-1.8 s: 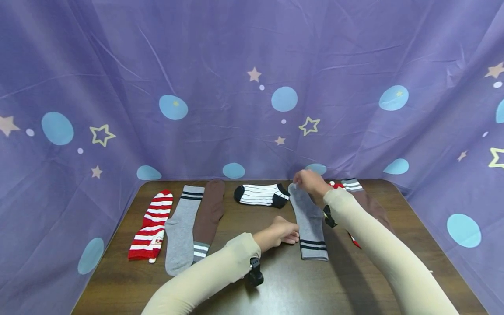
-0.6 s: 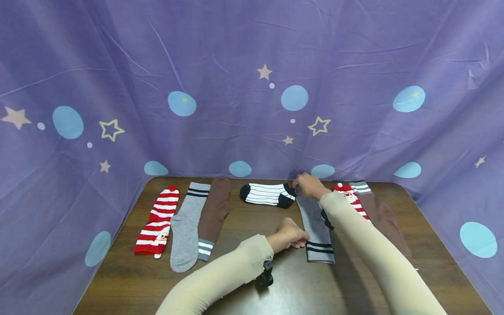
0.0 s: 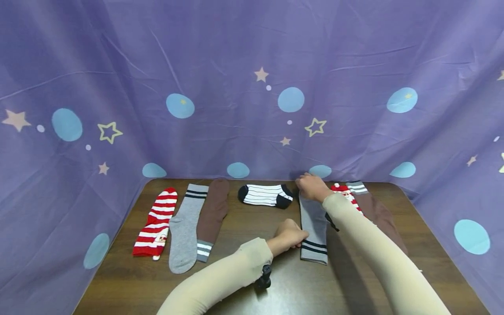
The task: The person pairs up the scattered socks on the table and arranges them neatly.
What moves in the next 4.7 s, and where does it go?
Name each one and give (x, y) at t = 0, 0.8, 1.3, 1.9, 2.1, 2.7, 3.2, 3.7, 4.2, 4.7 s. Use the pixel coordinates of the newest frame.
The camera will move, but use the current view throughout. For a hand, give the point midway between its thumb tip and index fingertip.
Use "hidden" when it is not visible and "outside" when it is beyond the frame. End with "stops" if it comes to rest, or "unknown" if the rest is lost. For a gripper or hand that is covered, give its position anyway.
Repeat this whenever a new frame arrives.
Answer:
gray sock with black stripes: (313, 224) (299, 214) (294, 204) (289, 200) (288, 201) (282, 208) (277, 213) (276, 214) stops
left hand: (298, 238) (276, 213) (265, 199) (250, 191) (247, 191) (241, 194) (238, 200) (238, 203) (236, 207) (233, 206)
right hand: (298, 190) (312, 189) (315, 186) (314, 184) (314, 186) (308, 196) (302, 201) (300, 203) (301, 206) (302, 209)

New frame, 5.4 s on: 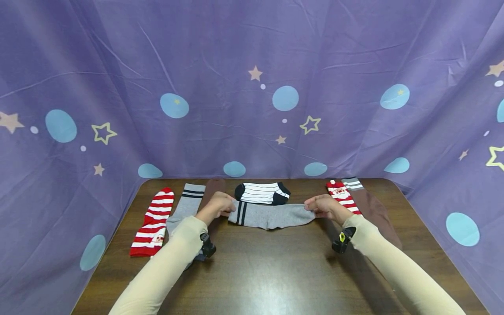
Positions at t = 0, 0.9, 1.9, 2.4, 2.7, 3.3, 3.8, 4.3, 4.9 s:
left hand: (230, 207) (229, 208) (225, 208) (225, 208) (225, 207) (224, 206) (222, 191) (204, 183) (191, 184)
right hand: (298, 207) (300, 209) (301, 210) (301, 211) (301, 210) (302, 207) (295, 196) (262, 194) (215, 214)

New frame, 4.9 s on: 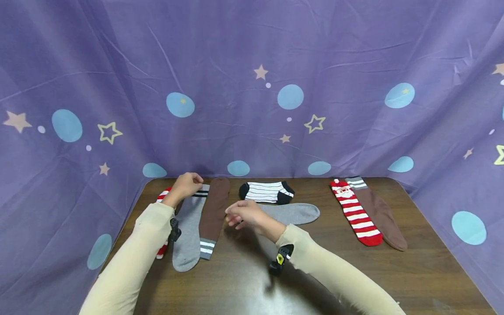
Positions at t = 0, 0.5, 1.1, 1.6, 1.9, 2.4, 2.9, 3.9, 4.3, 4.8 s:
gray sock with black stripes: (187, 227) (187, 227) (187, 227) (187, 227) (188, 214) (190, 211) (195, 209) (205, 206) (214, 200) (235, 197)
left hand: (196, 184) (191, 179) (189, 183) (190, 183) (191, 184) (188, 183) (182, 181) (166, 183) (171, 182) (188, 183)
right hand: (221, 213) (196, 237) (195, 242) (196, 242) (194, 242) (188, 253) (204, 243) (229, 220) (241, 209) (264, 196)

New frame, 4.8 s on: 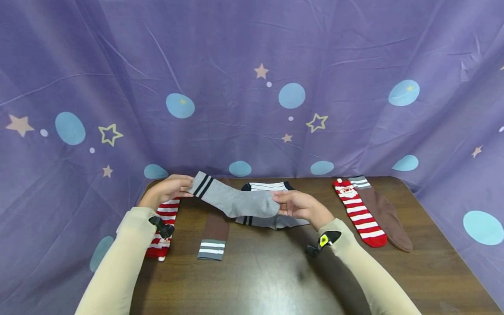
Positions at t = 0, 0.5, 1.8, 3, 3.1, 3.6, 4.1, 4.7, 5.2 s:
gray sock with black stripes: (234, 200) (251, 200) (266, 200) (281, 205) (282, 207) (281, 212) (281, 215) stops
left hand: (189, 184) (205, 189) (219, 187) (229, 202) (230, 203) (229, 208) (230, 209) stops
right hand: (265, 196) (283, 190) (302, 195) (318, 194) (318, 195) (316, 200) (313, 201) (312, 203) (311, 206)

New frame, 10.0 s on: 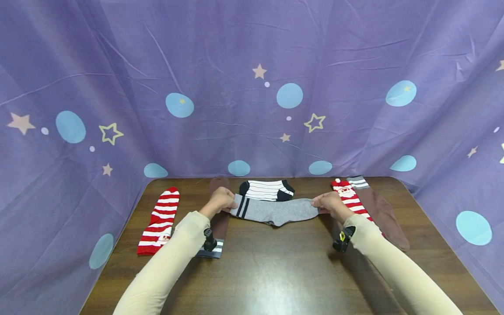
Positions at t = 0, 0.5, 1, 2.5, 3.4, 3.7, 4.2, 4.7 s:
red and white striped Santa sock: (345, 214) (345, 214) (345, 214) (345, 214) (345, 214) (359, 202) (353, 200) (352, 200)
left hand: (230, 205) (231, 206) (228, 206) (293, 203) (338, 223) (343, 224) (345, 223) (349, 235)
right hand: (306, 205) (305, 206) (306, 206) (331, 184) (333, 193) (335, 196) (333, 195) (327, 191)

